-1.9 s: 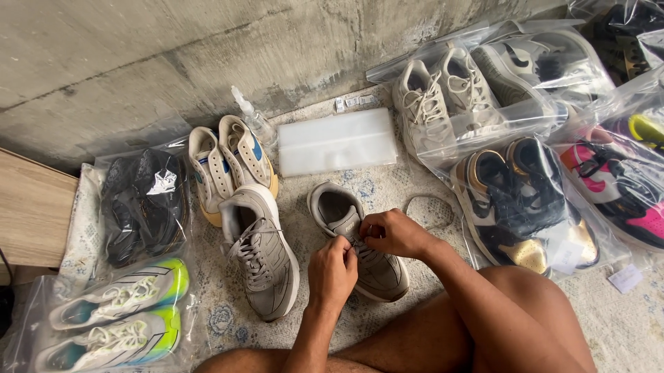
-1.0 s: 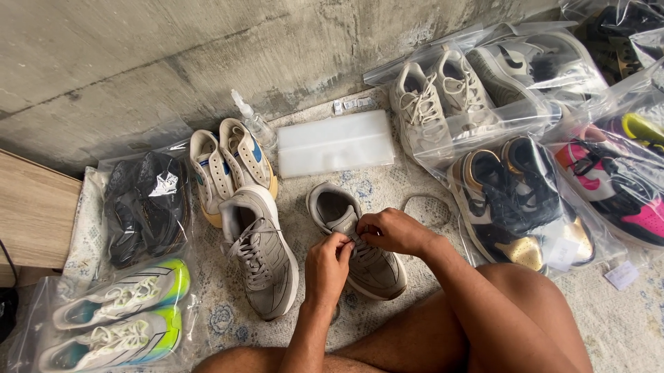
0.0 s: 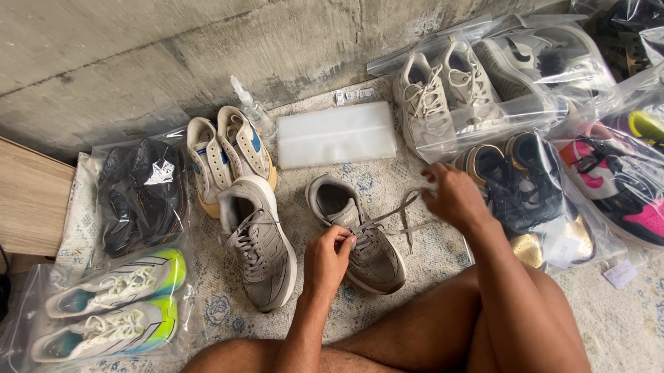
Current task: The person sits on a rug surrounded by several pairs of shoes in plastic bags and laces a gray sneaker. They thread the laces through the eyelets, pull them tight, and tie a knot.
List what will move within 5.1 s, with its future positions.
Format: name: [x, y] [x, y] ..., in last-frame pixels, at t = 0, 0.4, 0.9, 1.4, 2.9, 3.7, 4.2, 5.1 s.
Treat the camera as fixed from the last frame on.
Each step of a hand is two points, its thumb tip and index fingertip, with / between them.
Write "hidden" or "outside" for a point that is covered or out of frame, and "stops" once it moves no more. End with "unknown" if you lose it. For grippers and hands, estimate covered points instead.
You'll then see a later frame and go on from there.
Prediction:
gray shoelace: [386, 220] [362, 239] [368, 230] [363, 234] [361, 235] [365, 229] [362, 238] [361, 236]
left hand: [352, 240]/[348, 237] [350, 244]/[346, 238] [349, 242]/[346, 238] [348, 240]/[346, 239] [349, 239]/[347, 238] [349, 243]/[345, 238] [347, 248]/[345, 239] [330, 231]/[332, 216]
right hand: [424, 192]/[423, 177] [365, 230]/[364, 220] [387, 213]/[381, 213] [372, 224]/[369, 222] [364, 226]/[361, 215] [389, 212]/[379, 208] [369, 230]/[369, 222] [377, 220]/[374, 217]

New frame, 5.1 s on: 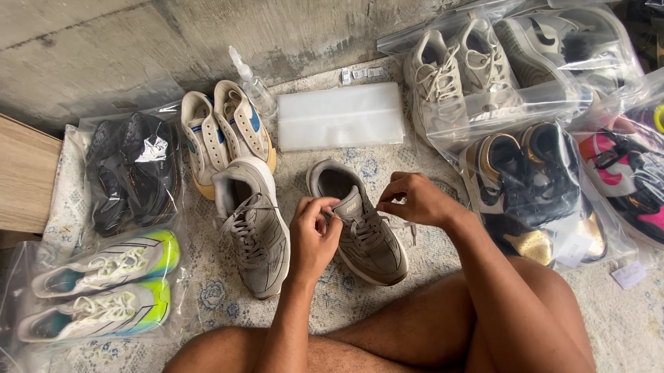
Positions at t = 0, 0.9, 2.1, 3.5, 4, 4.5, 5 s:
left hand: [334, 219]/[337, 203] [348, 211]/[345, 206] [340, 213]/[347, 207] [348, 228]/[346, 210] [341, 231]/[338, 222] [339, 226]/[336, 228] [341, 220]/[340, 208]
right hand: [383, 209]/[380, 206] [376, 211]/[373, 199] [374, 215]/[373, 216] [376, 214]/[379, 216] [374, 211]/[376, 216] [371, 216]/[376, 217] [380, 229]/[387, 230]

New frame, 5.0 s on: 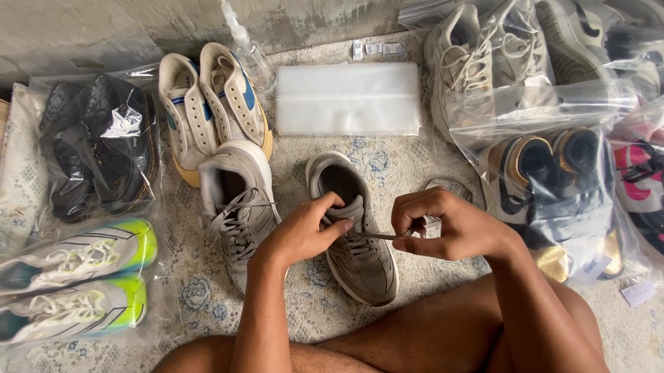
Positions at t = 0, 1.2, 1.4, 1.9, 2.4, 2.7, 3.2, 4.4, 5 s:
gray sneaker: [352, 230] [368, 286] [368, 286] [368, 286] [368, 286] [368, 286] [368, 286] [360, 239] [355, 228]
gray shoelace: [369, 238] [388, 311] [369, 294] [352, 279] [372, 331] [362, 332] [369, 291] [382, 232] [377, 241]
left hand: [346, 224]/[343, 207] [376, 320]/[368, 313] [325, 311]/[320, 308] [280, 314]/[281, 310] [301, 323]/[294, 288] [357, 351]/[367, 325] [345, 301]/[348, 300] [363, 231]/[364, 228] [361, 230]/[364, 222]
right hand: [398, 248]/[406, 249] [408, 311]/[411, 317] [412, 301]/[414, 304] [424, 286]/[424, 287] [405, 320]/[390, 317] [381, 340]/[367, 344] [386, 309]/[373, 255] [385, 229]/[391, 211] [379, 228]/[379, 221]

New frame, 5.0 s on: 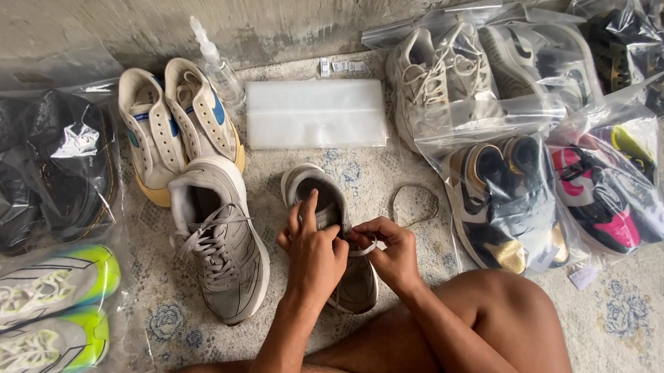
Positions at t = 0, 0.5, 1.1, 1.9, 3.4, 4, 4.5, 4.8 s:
gray shoelace: [355, 249] [355, 246] [349, 249] [327, 243] [376, 230] [377, 237] stops
left hand: [338, 240]/[340, 232] [339, 243]/[341, 237] [334, 242]/[336, 240] [272, 244]/[276, 241] [341, 239]/[339, 235] [338, 240]/[337, 237] [341, 240]/[341, 234] [334, 238]/[331, 234]
right hand: [356, 236]/[355, 229] [346, 240]/[352, 225] [346, 239]/[352, 234] [352, 246]/[353, 238] [437, 203]/[420, 196] [414, 205]/[405, 200] [406, 211]/[397, 205] [404, 210]/[396, 205]

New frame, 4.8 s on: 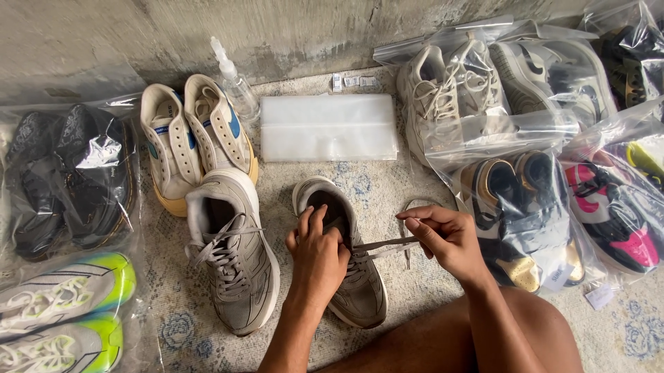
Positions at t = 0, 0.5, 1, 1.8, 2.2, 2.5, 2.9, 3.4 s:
gray shoelace: [380, 246] [377, 247] [376, 247] [358, 258] [360, 263] [378, 247] [374, 245] [369, 254]
right hand: [411, 223]/[403, 218] [405, 227]/[396, 220] [398, 234]/[389, 223] [372, 257]/[363, 249] [361, 252]/[367, 248] [405, 207]/[403, 230] [388, 214]/[392, 233] [377, 231]/[384, 249]

